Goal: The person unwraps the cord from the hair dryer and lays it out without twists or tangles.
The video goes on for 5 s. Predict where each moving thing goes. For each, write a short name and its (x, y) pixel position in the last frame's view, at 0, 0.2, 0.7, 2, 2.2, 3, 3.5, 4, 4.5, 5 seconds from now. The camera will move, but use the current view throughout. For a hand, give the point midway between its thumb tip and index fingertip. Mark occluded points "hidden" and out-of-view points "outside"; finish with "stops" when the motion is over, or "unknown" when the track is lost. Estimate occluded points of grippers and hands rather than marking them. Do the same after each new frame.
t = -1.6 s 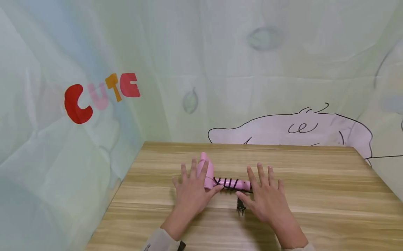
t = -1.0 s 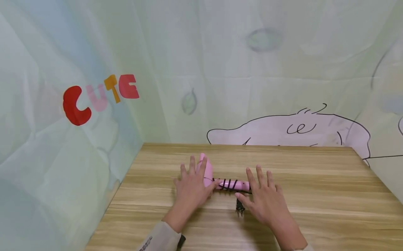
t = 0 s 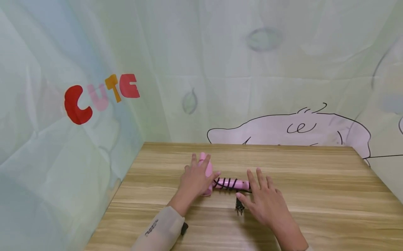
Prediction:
pink hair dryer with black cord: (217, 183) (217, 183) (217, 183) (217, 183) (217, 183) (217, 182) (217, 182) (216, 182) (214, 177) (210, 175)
left hand: (207, 162) (207, 162) (207, 161) (205, 163) (205, 162) (205, 163) (204, 162) (202, 161) (199, 159) (195, 157)
right hand: (235, 180) (235, 180) (235, 181) (226, 195) (225, 196) (219, 200) (223, 199) (227, 196) (228, 191) (231, 189)

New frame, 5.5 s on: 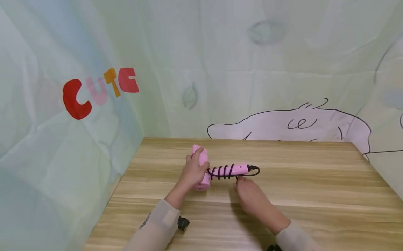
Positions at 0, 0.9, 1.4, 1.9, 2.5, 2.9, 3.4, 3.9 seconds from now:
pink hair dryer with black cord: (213, 172) (214, 177) (214, 181) (213, 181) (211, 176) (211, 174) (209, 170) (207, 164)
left hand: (198, 153) (200, 156) (204, 158) (203, 158) (198, 154) (197, 153) (192, 150) (190, 146)
right hand: (229, 183) (235, 182) (239, 174) (241, 168) (243, 165) (240, 166) (235, 171) (233, 179)

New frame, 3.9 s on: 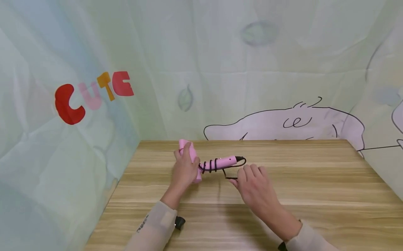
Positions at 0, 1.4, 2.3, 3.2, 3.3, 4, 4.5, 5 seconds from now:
pink hair dryer with black cord: (203, 166) (199, 155) (200, 161) (202, 172) (203, 172) (203, 178) (204, 178) (203, 175)
left hand: (187, 149) (180, 138) (182, 141) (188, 148) (189, 148) (193, 154) (193, 155) (190, 151)
right hand: (230, 180) (232, 182) (236, 172) (241, 164) (241, 164) (240, 157) (239, 158) (235, 160)

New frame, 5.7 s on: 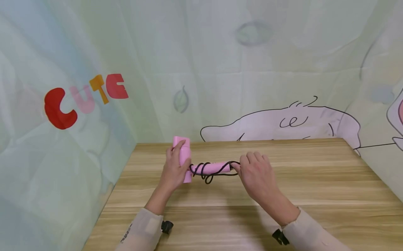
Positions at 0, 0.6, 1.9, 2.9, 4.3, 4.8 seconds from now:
pink hair dryer with black cord: (196, 169) (193, 165) (194, 172) (197, 182) (192, 168) (190, 166)
left hand: (180, 148) (176, 147) (179, 150) (187, 157) (175, 149) (172, 148)
right hand: (231, 166) (234, 170) (244, 167) (243, 161) (234, 165) (235, 168)

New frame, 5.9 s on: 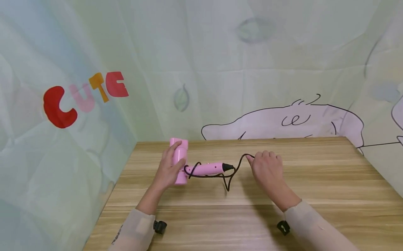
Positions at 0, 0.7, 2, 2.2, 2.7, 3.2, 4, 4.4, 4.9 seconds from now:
pink hair dryer with black cord: (191, 169) (194, 177) (193, 183) (191, 183) (188, 180) (184, 176) (184, 166) (184, 163) (186, 162)
left hand: (176, 149) (183, 154) (184, 159) (182, 159) (177, 158) (170, 155) (166, 148) (165, 146) (167, 144)
right hand: (246, 162) (247, 157) (250, 149) (250, 148) (251, 145) (253, 145) (253, 147) (253, 149) (251, 152)

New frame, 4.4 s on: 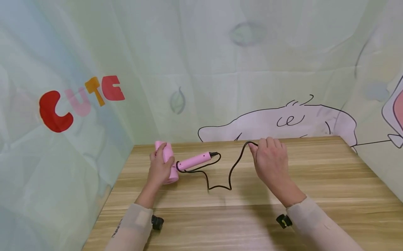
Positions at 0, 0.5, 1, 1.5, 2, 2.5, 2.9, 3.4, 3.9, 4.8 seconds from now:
pink hair dryer with black cord: (181, 165) (183, 164) (185, 167) (187, 176) (186, 181) (186, 185) (184, 187) (182, 183) (176, 172) (164, 166)
left hand: (162, 149) (164, 147) (168, 148) (174, 152) (178, 157) (179, 160) (178, 163) (172, 160) (158, 153) (144, 151)
right hand: (248, 149) (246, 152) (245, 154) (247, 151) (250, 146) (251, 141) (255, 136) (262, 132) (262, 133) (266, 134)

